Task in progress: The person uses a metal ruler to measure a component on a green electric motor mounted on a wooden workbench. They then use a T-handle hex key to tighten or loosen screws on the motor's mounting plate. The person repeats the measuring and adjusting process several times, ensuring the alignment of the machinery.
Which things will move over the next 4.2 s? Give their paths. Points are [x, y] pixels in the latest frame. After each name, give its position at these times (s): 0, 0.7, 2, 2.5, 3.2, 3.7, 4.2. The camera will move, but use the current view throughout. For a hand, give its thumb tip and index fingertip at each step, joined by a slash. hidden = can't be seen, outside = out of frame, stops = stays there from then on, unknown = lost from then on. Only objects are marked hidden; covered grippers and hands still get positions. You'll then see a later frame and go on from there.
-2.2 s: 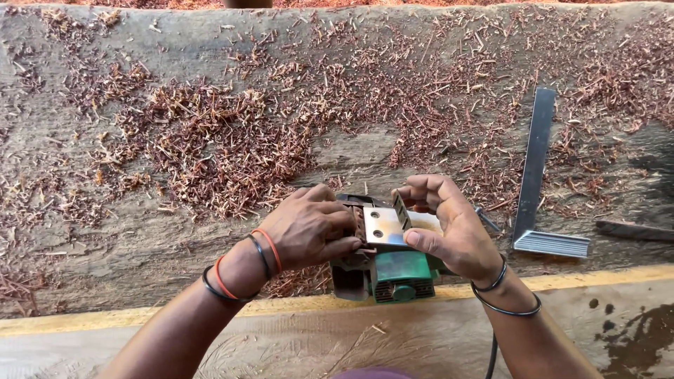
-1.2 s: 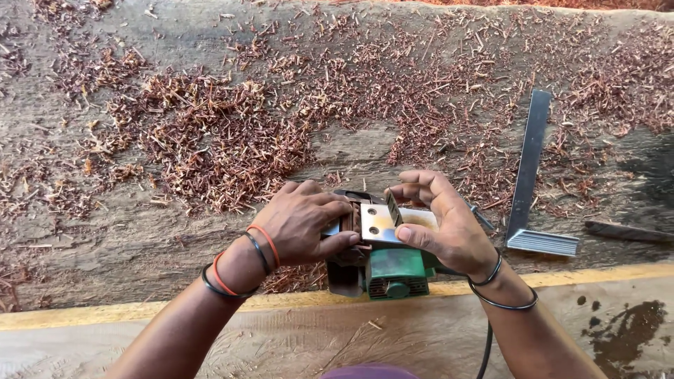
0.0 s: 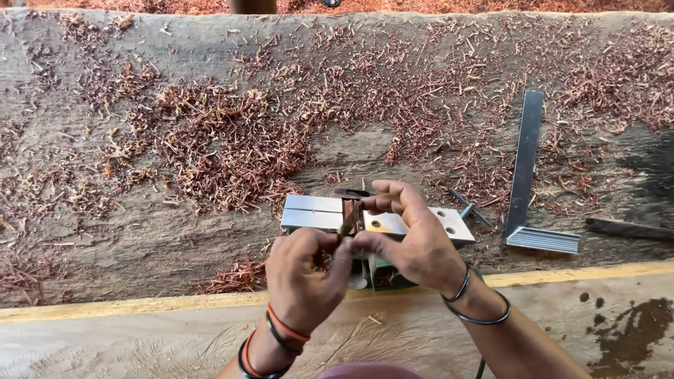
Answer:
slotted metal planer blade: [349, 224] [344, 238] [344, 237] [349, 239] [345, 226] stops
left hand: [350, 245]/[332, 244] [320, 256]/[315, 268] [337, 258]/[322, 276] [349, 259]/[337, 276] [350, 243]/[336, 258] [352, 248]/[341, 255] [340, 254]/[340, 198]
right hand: [362, 241]/[374, 186] [377, 223]/[374, 194] [377, 231]/[379, 214] [377, 233]/[378, 215] [361, 247]/[358, 209] [358, 245]/[352, 220] [356, 248]/[352, 222]

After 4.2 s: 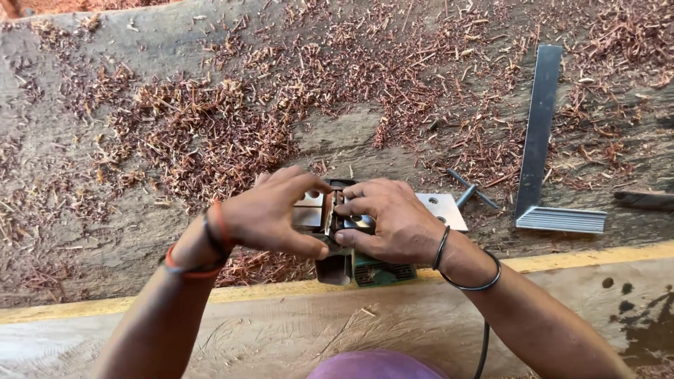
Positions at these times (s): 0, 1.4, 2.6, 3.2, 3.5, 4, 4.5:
left hand: [321, 250]/[326, 189] [314, 246]/[320, 197] [318, 239]/[320, 192] [318, 241]/[321, 196] [318, 242]/[322, 195] [318, 243]/[321, 202] [322, 245]/[326, 202]
right hand: [342, 242]/[339, 213] [345, 237]/[347, 199] [347, 242]/[349, 197] [344, 247]/[344, 207] [347, 244]/[347, 200] [344, 243]/[343, 205] [342, 243]/[339, 208]

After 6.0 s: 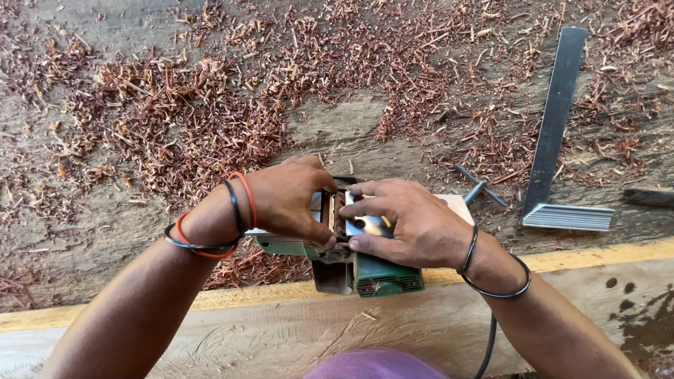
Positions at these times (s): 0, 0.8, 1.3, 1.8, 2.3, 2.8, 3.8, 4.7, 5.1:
left hand: [327, 245]/[333, 198] [329, 241]/[331, 198] [327, 240]/[329, 192] [325, 240]/[334, 190] [322, 264]/[332, 207] [326, 261]/[336, 232] [330, 261]/[342, 233] stops
right hand: [355, 245]/[345, 216] [356, 239]/[348, 214] [357, 270]/[342, 216] [356, 265]/[339, 210] [356, 268]/[339, 207] [356, 265]/[336, 208] [347, 192]/[360, 188] [339, 192]/[352, 185] [349, 193]/[351, 188]

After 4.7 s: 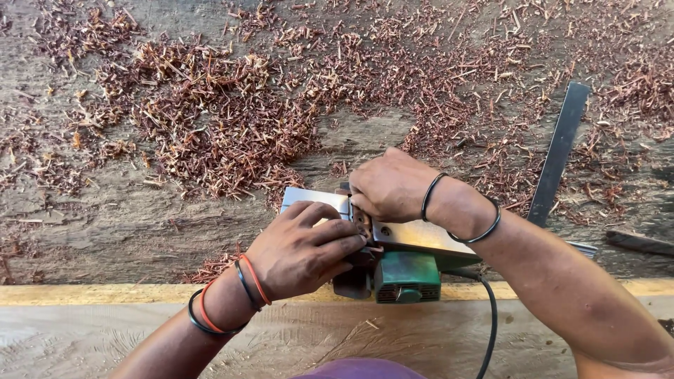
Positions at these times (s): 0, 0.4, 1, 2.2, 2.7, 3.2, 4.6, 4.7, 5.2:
left hand: [349, 268]/[364, 243] [348, 269]/[365, 243] [348, 268]/[363, 242] [347, 265]/[363, 240] [347, 266]/[363, 243] [341, 265]/[346, 244] [339, 270]/[353, 246] stops
right hand: [355, 202]/[367, 198] [365, 204]/[365, 200] [362, 204]/[367, 200] [368, 211]/[371, 208] [364, 233]/[365, 226] stops

